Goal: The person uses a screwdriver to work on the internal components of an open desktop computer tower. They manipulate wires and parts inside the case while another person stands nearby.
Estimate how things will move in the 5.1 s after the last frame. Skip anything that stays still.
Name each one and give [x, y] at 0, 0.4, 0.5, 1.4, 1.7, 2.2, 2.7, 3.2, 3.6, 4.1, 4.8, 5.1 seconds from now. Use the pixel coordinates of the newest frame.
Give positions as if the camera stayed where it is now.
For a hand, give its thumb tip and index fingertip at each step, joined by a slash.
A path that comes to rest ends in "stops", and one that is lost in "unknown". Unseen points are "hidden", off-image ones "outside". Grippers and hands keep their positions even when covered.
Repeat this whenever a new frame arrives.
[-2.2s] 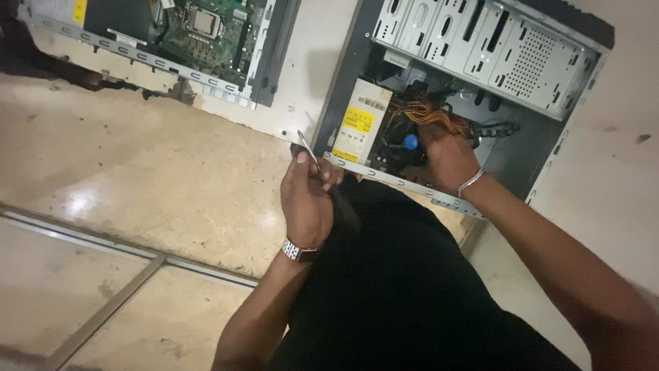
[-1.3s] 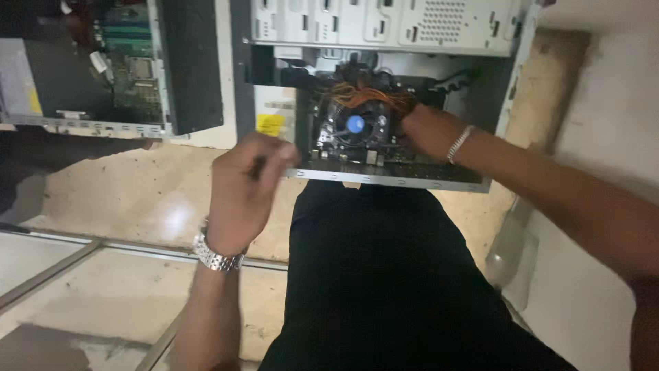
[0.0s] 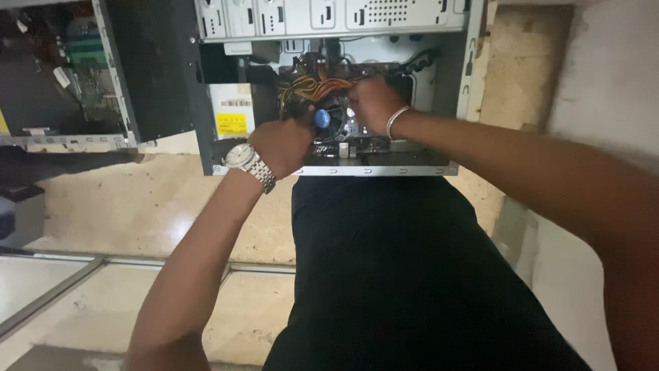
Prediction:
left hand: [303, 150]/[297, 161] [309, 145]/[298, 153] [316, 140]/[300, 149] [301, 145]/[295, 157] [297, 147]/[291, 158] [303, 140]/[295, 149] [309, 143]/[301, 146] [306, 142]/[303, 147] [306, 142]/[302, 150] [305, 150]/[310, 139] [321, 150]/[320, 131] [316, 152]/[323, 116]
right hand: [351, 109]/[350, 117] [362, 111]/[369, 122] [358, 110]/[366, 124] [339, 139]/[344, 142] [338, 137]/[339, 142] [343, 134]/[347, 134] [341, 141]/[345, 141] [343, 138]/[348, 141] [351, 134]/[356, 137] [366, 97]/[370, 108] [361, 95]/[372, 100] [362, 96]/[376, 99]

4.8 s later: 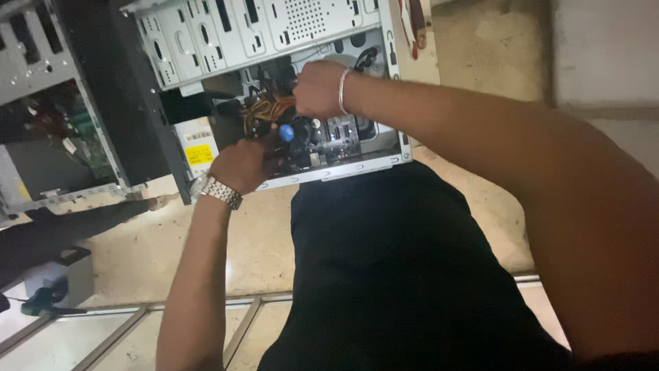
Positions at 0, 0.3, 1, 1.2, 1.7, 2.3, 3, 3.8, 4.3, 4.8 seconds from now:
black-handled screwdriver: hidden hidden hidden hidden hidden [224, 200] [221, 222] [250, 228] [277, 215] [327, 189]
left hand: [282, 166]/[281, 148] [279, 168]/[282, 135] [279, 166]/[280, 135] [279, 166]/[280, 133] [265, 164]/[267, 170] [165, 159]/[197, 166] [160, 206]/[170, 204] [180, 209]/[189, 202] [204, 190]/[216, 202] [258, 173]/[262, 182]
right hand: [310, 108]/[323, 111] [312, 109]/[325, 109] [314, 104]/[325, 109] [306, 107]/[322, 113] [301, 112]/[312, 119] [261, 167]/[262, 161] [240, 245]/[226, 221] [271, 251]/[262, 227] [295, 238]/[300, 227] [343, 202]/[356, 226]

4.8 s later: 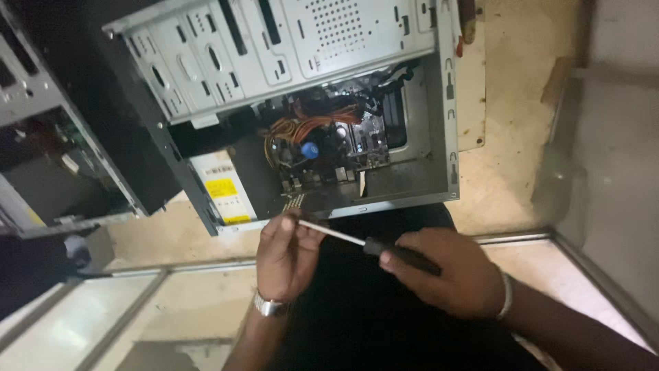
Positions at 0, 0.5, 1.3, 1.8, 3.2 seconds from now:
black-handled screwdriver: [369, 245] [421, 211] [394, 174] [395, 173] [375, 182]
left hand: [292, 227]/[297, 235] [301, 221]/[327, 202] [266, 236]/[268, 221] [266, 234]/[269, 218] [379, 176]/[383, 177]
right hand: [388, 265]/[399, 282] [449, 233]/[449, 224] [414, 188]/[414, 183] [414, 194]/[413, 184] [391, 223]/[367, 194]

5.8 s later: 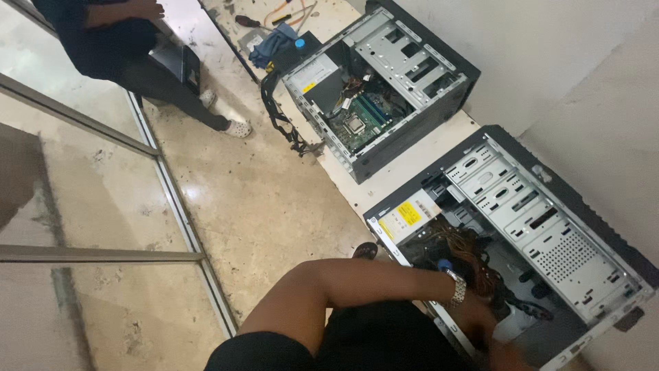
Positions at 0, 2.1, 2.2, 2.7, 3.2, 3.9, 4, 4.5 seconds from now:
left hand: [482, 368]/outside [476, 360]/[489, 357] [482, 370]/[495, 369] [480, 361]/[479, 360] [479, 363]/[476, 354] [477, 369]/[488, 362] [475, 369]/outside [480, 365]/[471, 356]

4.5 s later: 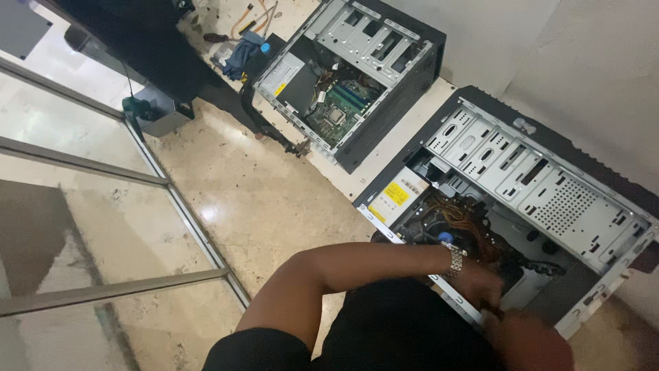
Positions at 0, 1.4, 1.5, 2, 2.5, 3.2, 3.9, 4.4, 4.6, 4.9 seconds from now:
black-handled screwdriver: [492, 311] [487, 307] [486, 304] [487, 303] [491, 297] [549, 361] [590, 358] [594, 350] [612, 321] [654, 325]
open computer tower with silver drive cage and blue-centred fan: [501, 222] [501, 222] [501, 222] [501, 222] [501, 222] [501, 222] [479, 213] [483, 203] [482, 193] [466, 196]
left hand: [494, 328]/[485, 320] [493, 331]/[499, 333] [491, 328]/[497, 327] [485, 317]/[479, 314] [480, 313]/[478, 305] [444, 192]/[460, 194] [409, 189]/[401, 177] [398, 187]/[395, 171] [394, 186]/[389, 174] [397, 190]/[389, 178]
right hand: [484, 322]/[501, 337] [490, 329]/[502, 339] [486, 327]/[500, 343] [490, 327]/[492, 348] [488, 313]/[499, 323] outside [549, 336]/[545, 343] [544, 313]/[563, 327] [579, 306]/[581, 306] [628, 316]/[622, 306]

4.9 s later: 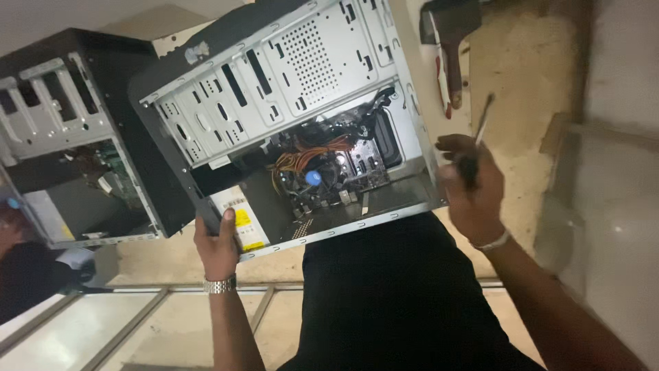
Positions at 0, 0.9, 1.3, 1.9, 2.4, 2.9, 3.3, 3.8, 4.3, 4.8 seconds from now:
black-handled screwdriver: [475, 147] [469, 144] [467, 162] [456, 160] [467, 171] [436, 164] [384, 180] [369, 198] stops
open computer tower with silver drive cage and blue-centred fan: [293, 129] [292, 124] [288, 133] [288, 133] [288, 133] [288, 133] [288, 133] [293, 142] stops
left hand: [230, 215]/[218, 207] [232, 217]/[224, 211] [299, 208]/[290, 196] [342, 198]/[348, 204] [294, 197]/[303, 185] [270, 205]/[269, 202] [226, 213]/[208, 207] stops
right hand: [449, 167]/[447, 146] [483, 159]/[461, 173] [474, 172]/[459, 183] [466, 171]/[460, 188] [476, 182]/[475, 187] [445, 181]/[456, 179] [410, 204]/[405, 185] [381, 222]/[378, 196] [380, 220]/[374, 199] [377, 217]/[373, 195]

